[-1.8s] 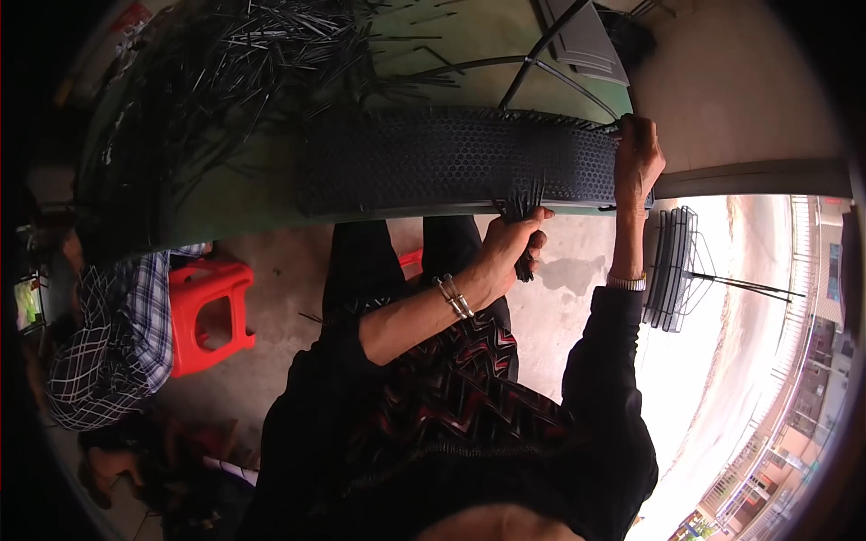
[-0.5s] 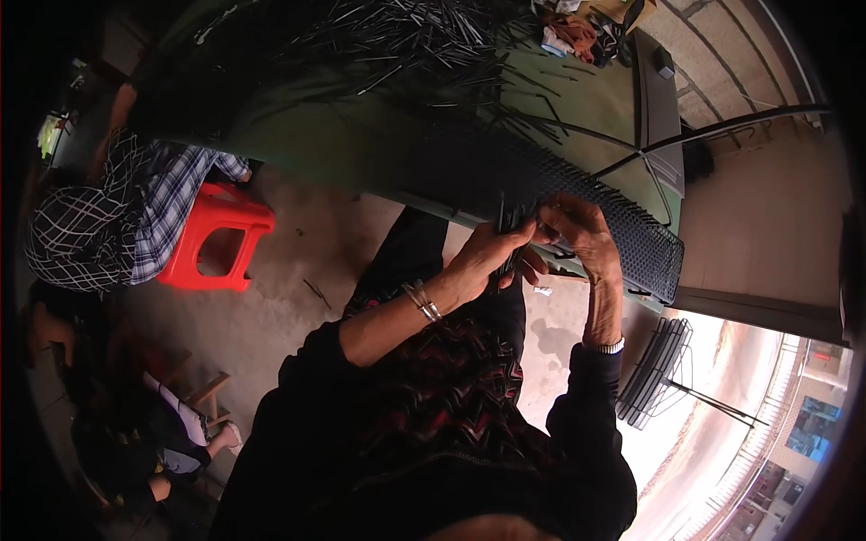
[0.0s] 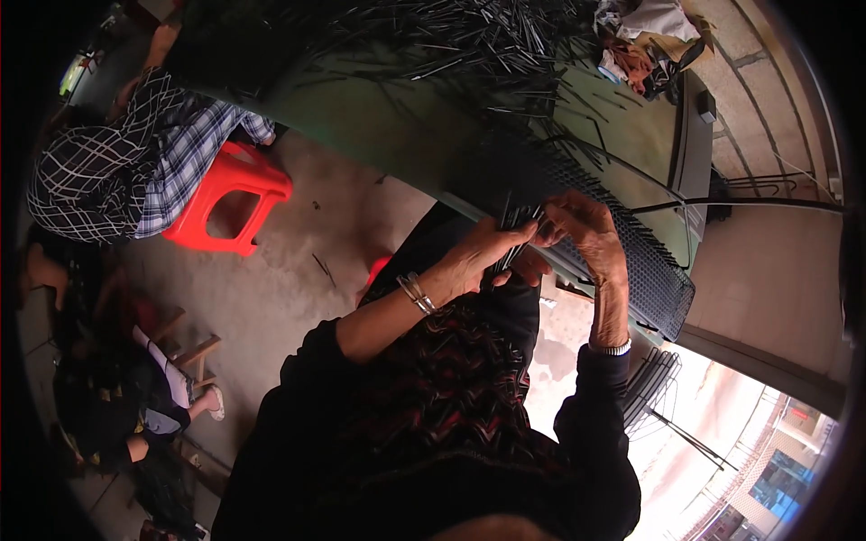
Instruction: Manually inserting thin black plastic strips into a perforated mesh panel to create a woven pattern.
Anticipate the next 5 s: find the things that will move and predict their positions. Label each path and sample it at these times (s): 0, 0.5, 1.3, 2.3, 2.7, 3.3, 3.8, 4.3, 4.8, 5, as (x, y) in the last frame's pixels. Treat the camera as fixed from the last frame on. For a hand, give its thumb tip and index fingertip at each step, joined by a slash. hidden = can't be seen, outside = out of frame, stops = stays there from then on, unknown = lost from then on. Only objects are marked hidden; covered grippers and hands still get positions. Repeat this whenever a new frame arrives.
bundle of thin black plastic strips: (513, 227) (502, 221) (402, 115) (425, 169) (447, 187) (461, 195) (464, 193) (469, 192) stops
left hand: (535, 219)/(541, 241) (524, 221)/(530, 237) (419, 99)/(427, 99) (444, 156)/(460, 160) (466, 181)/(478, 191) (479, 196)/(491, 208) (478, 191)/(495, 197) (484, 193)/(499, 198) (487, 189)/(501, 201) (490, 188)/(504, 198)
right hand: (550, 207)/(544, 207) (540, 201)/(535, 199) (554, 120)/(554, 118) (549, 118)/(550, 116) (544, 120)/(544, 116) (538, 118)/(537, 114) (521, 121)/(524, 114) (521, 130)/(525, 114) (525, 124)/(527, 114) (528, 139)/(535, 125)

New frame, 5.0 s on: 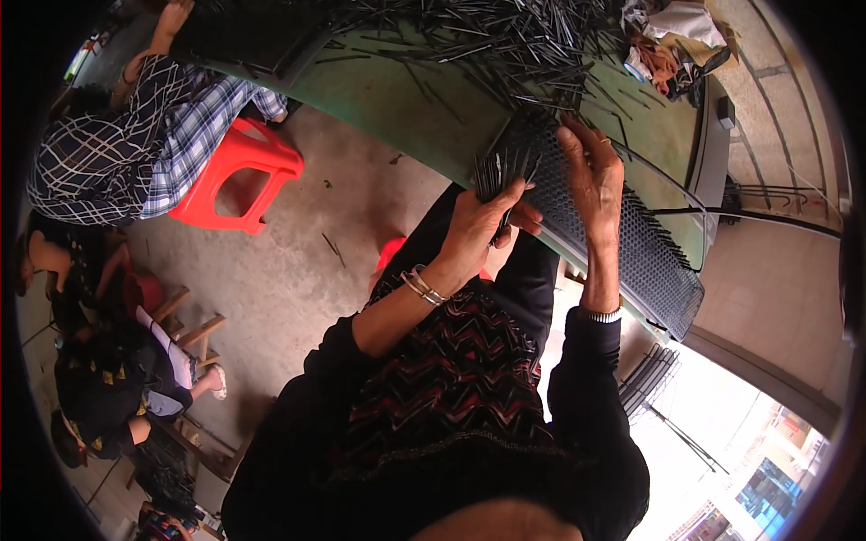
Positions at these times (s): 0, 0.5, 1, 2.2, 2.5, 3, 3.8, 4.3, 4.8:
bundle of thin black plastic strips: (498, 179) (508, 192) (497, 185) (498, 200) (500, 194) (509, 193) (516, 197) (516, 201) (510, 195)
left hand: (520, 182)/(532, 192) (534, 196)/(545, 209) (518, 182)/(529, 198) (510, 201)/(520, 212) (522, 192)/(533, 204) (531, 197)/(542, 210) (537, 198)/(549, 210) (538, 202)/(549, 214) (533, 198)/(544, 209)
right hand: (560, 134)/(566, 120) (550, 167)/(541, 164) (588, 156)/(582, 158) (575, 130)/(580, 123) (572, 140)/(576, 126) (613, 150)/(608, 141) (578, 126)/(576, 113) (570, 139)/(586, 132) (615, 158)/(612, 154)

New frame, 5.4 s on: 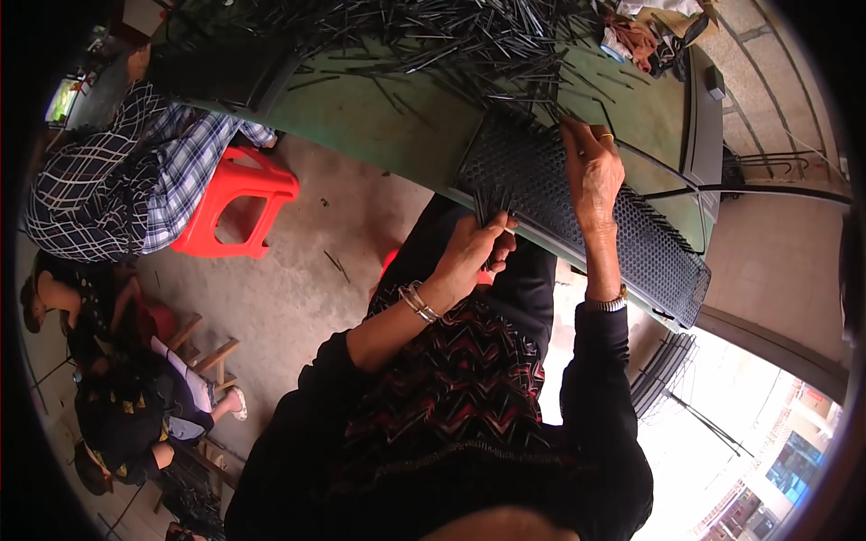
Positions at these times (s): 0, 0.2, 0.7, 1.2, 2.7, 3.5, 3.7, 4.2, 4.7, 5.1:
bundle of thin black plastic strips: (490, 208) (496, 198) (511, 204) (526, 212) (529, 215) (521, 221) (519, 219) (529, 223) stops
left hand: (507, 212)/(516, 228) (519, 198)/(530, 213) (537, 205)/(550, 217) (547, 221)/(552, 241) (550, 221)/(561, 234) (543, 225)/(552, 239) (542, 223)/(551, 238) (553, 227)/(562, 243) (556, 228)/(566, 243) (546, 220)/(558, 240)
right hand: (569, 131)/(569, 119) (556, 131)/(559, 118) (551, 179)/(540, 179) (605, 140)/(602, 134) (623, 156)/(622, 148) (604, 139)/(603, 134) (587, 140)/(592, 132) (562, 211)/(559, 207) (561, 221)/(558, 218) (624, 179)/(621, 177)

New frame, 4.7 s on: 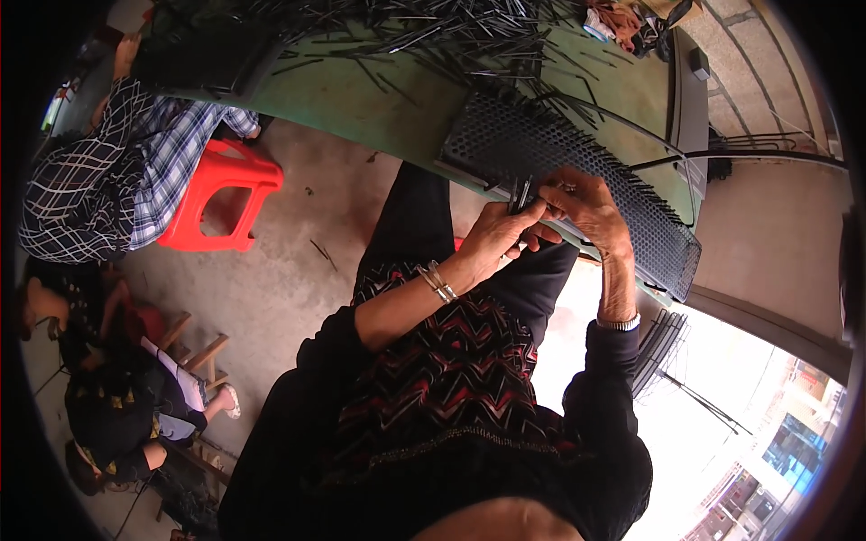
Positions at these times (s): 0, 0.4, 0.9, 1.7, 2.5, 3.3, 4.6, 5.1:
bundle of thin black plastic strips: (521, 197) (519, 192) (529, 201) (525, 198) (524, 194) (521, 196) (530, 190) (538, 202)
right hand: (547, 192)/(544, 190) (609, 149)/(606, 147) (593, 125)/(595, 122) (576, 124)/(575, 119) (579, 136)/(583, 124) (623, 135)/(620, 128) (603, 136)/(604, 130) (572, 178)/(568, 171)

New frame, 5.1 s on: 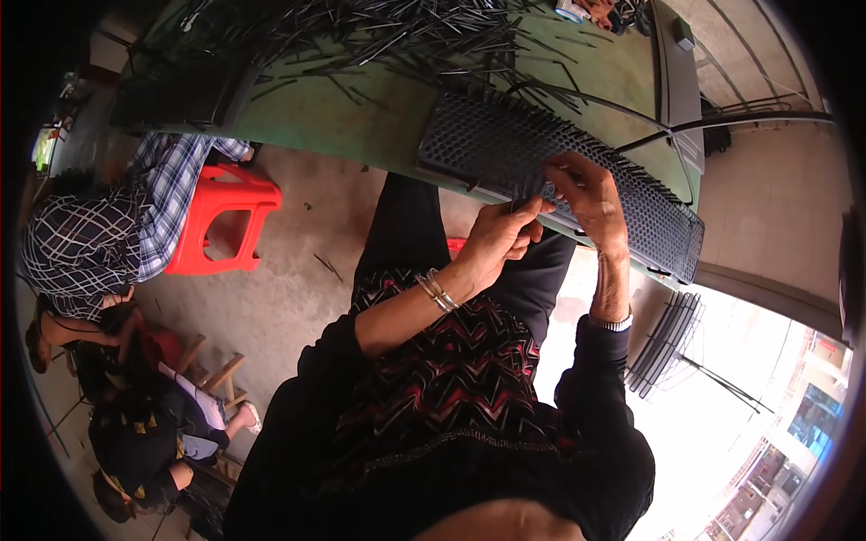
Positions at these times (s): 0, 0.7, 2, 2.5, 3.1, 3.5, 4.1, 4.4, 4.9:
bundle of thin black plastic strips: (522, 197) (524, 199) (587, 164) (596, 136) (592, 134) hidden hidden hidden hidden
left hand: (535, 197)/(549, 213) (532, 194)/(551, 218) (541, 196)/(554, 223) (543, 211)/(554, 235) (535, 208)/(545, 231) (531, 208)/(542, 230) (527, 208)/(542, 224) (529, 211)/(545, 226) (514, 194)/(540, 218)
right hand: (555, 168)/(551, 161) (603, 122)/(606, 116) (606, 158)/(600, 152) (617, 133)/(616, 126) (612, 134)/(611, 123) (593, 138)/(593, 128) (597, 131)/(595, 119) (595, 138)/(598, 124) (600, 121)/(608, 111)

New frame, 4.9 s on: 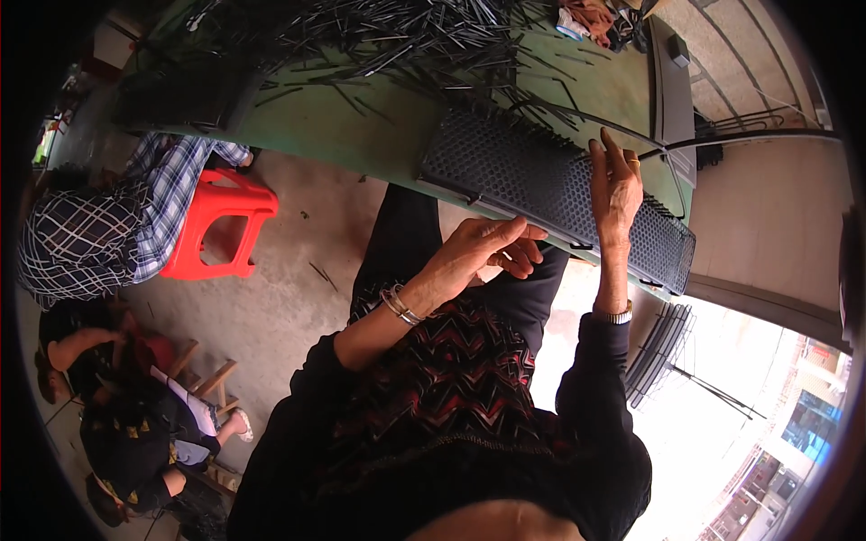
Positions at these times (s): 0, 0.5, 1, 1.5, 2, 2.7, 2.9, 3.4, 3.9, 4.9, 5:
handful of thin black plastic strips: hidden hidden hidden hidden hidden hidden hidden (472, 70) (475, 49) (443, 34) (434, 39)
left hand: (517, 215)/(539, 237) (398, 112)/(421, 117) (425, 97)/(435, 102) (424, 91)/(431, 90) (434, 84)/(436, 86) (446, 71)/(446, 75) (450, 67)/(452, 70) (458, 53)/(463, 64) (456, 32)/(472, 37) (411, 3)/(422, 6) (395, 10)/(407, 15)
right hand: (599, 145)/(606, 134) (519, 72)/(513, 39) (488, 76)/(488, 31) (472, 78)/(465, 61) (472, 61)/(457, 44) (483, 57)/(479, 48) (481, 52)/(486, 50) (475, 66)/(478, 67) (483, 39)/(492, 41) (473, 27)/(471, 35) (461, 36)/(459, 45)

